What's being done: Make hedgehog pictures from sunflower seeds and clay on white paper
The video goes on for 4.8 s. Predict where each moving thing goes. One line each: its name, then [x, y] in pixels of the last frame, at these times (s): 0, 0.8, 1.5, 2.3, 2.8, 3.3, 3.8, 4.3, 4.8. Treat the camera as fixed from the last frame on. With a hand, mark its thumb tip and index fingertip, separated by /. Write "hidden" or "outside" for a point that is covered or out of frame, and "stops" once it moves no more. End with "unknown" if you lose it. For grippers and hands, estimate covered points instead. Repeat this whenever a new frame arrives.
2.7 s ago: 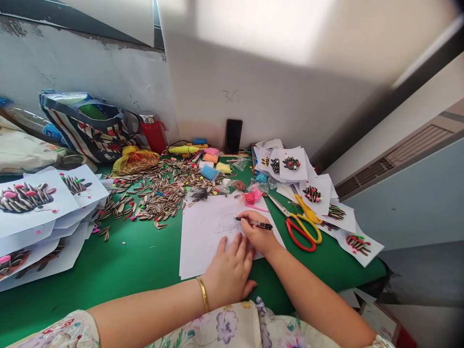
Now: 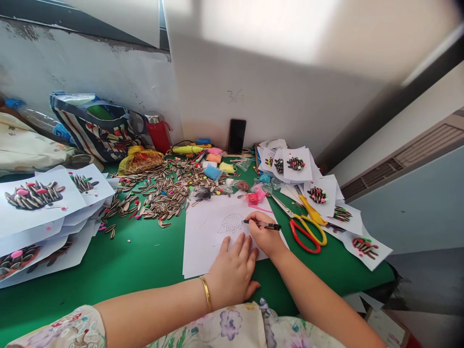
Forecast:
black pen: [264, 224] [261, 224] [259, 223] [265, 223] [265, 224] [262, 227] [258, 238] stops
left hand: [262, 286]/[257, 249] [262, 286]/[257, 249] [263, 286]/[257, 249] [263, 286]/[258, 250] [263, 287]/[258, 250] [263, 284]/[252, 248] [240, 276]/[241, 250] [228, 262]/[226, 248] [226, 231]/[223, 216]
right hand: [251, 222]/[246, 222] [249, 220]/[243, 217] [248, 219]/[242, 216] [253, 220]/[247, 219] [253, 221]/[248, 221] [255, 221]/[247, 213] [261, 225]/[252, 217] [236, 212]/[230, 210] [238, 212]/[231, 209]

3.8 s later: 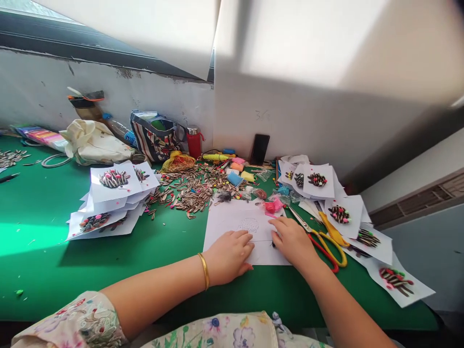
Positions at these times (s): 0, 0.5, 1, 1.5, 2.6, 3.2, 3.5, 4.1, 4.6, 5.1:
white paper with hedgehog sketch: [250, 231] [245, 230] [247, 221] [248, 221] [244, 215] stops
red clay in clear plastic bag: [270, 207] [270, 207] [270, 207] [270, 207] [270, 207] [269, 207] [256, 210] [243, 217] stops
left hand: [252, 270]/[255, 248] [242, 255]/[242, 243] [243, 228]/[242, 215] [242, 226]/[231, 234] [241, 250]/[241, 218] [242, 249]/[241, 216] [246, 236]/[241, 214] [238, 218]/[238, 211] [235, 214]/[237, 210] [232, 220]/[237, 208]
right hand: [276, 230]/[269, 222] [253, 214]/[248, 212] [255, 215]/[249, 212] [256, 214]/[252, 214] [257, 214]/[254, 216] [269, 207]/[270, 205] [257, 211]/[255, 207] [245, 219]/[238, 209] stops

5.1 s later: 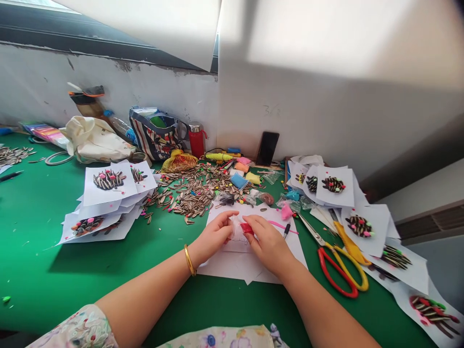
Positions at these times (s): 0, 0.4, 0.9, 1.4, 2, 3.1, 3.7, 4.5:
left hand: [233, 230]/[240, 216] [236, 226]/[241, 219] [246, 233]/[239, 232] [239, 223]/[235, 225] [238, 223]/[236, 225] [236, 221]/[235, 221] [234, 217]/[235, 214] [240, 241]/[245, 233]
right hand: [247, 232]/[241, 218] [247, 234]/[243, 220] [242, 236]/[239, 234] [241, 237]/[240, 219] [242, 236]/[239, 225] [243, 234]/[241, 222] [252, 226]/[247, 219] [255, 193]/[250, 193]

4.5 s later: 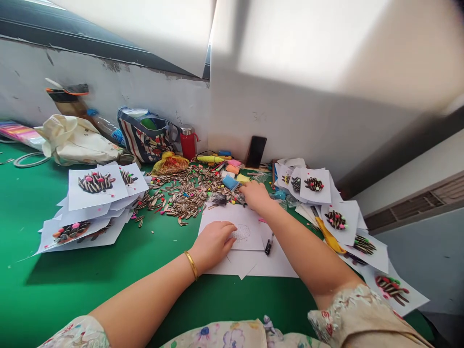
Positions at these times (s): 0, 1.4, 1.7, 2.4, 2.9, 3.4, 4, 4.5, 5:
white clay in clear plastic bag: [240, 197] [240, 217] [240, 220] [239, 225] [238, 225] [238, 227] stops
left hand: [233, 239]/[238, 232] [241, 224]/[238, 217] [238, 223]/[232, 220] [240, 228]/[237, 227] [238, 231]/[236, 226] [241, 227]/[233, 229] stops
right hand: [246, 194]/[241, 194] [247, 221]/[240, 215] [245, 224]/[242, 214] [243, 226]/[242, 221] [243, 231]/[242, 226] [241, 233]/[241, 225] [241, 234]/[237, 233] [238, 236]/[239, 238] [240, 231]/[238, 229]

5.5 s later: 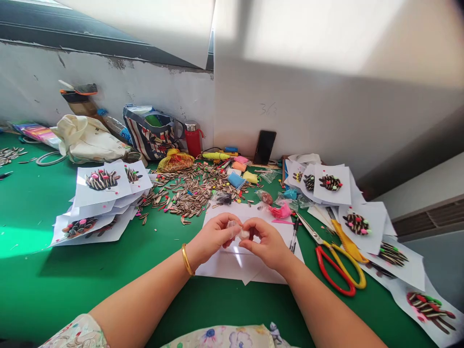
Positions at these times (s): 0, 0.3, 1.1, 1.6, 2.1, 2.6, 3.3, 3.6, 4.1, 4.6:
right hand: [242, 241]/[244, 232] [242, 239]/[241, 236] [242, 239]/[243, 235] [245, 234]/[243, 232] [244, 235]/[245, 233] [246, 233]/[246, 225] [243, 234]/[245, 230] [245, 232]/[246, 230] [246, 231]/[242, 226] [244, 235]/[243, 221]

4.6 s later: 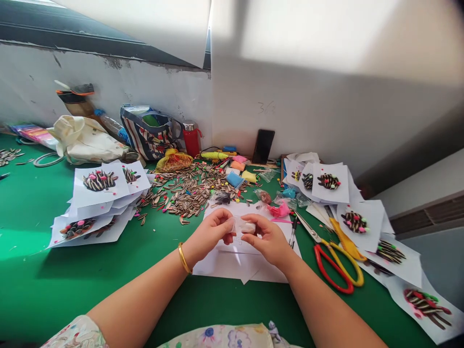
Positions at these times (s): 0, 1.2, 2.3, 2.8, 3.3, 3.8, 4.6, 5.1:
left hand: [238, 221]/[231, 225] [241, 231]/[237, 223] [242, 227]/[236, 227] [238, 222]/[234, 221] [236, 222]/[239, 221] [234, 226]/[241, 220] [237, 226]/[243, 217] [238, 222]/[240, 215]
right hand: [242, 236]/[241, 221] [248, 226]/[243, 223] [246, 228]/[243, 224] [247, 227]/[248, 224] [247, 226]/[248, 221] [245, 229]/[243, 226] [246, 226]/[244, 219] [250, 222]/[248, 219]

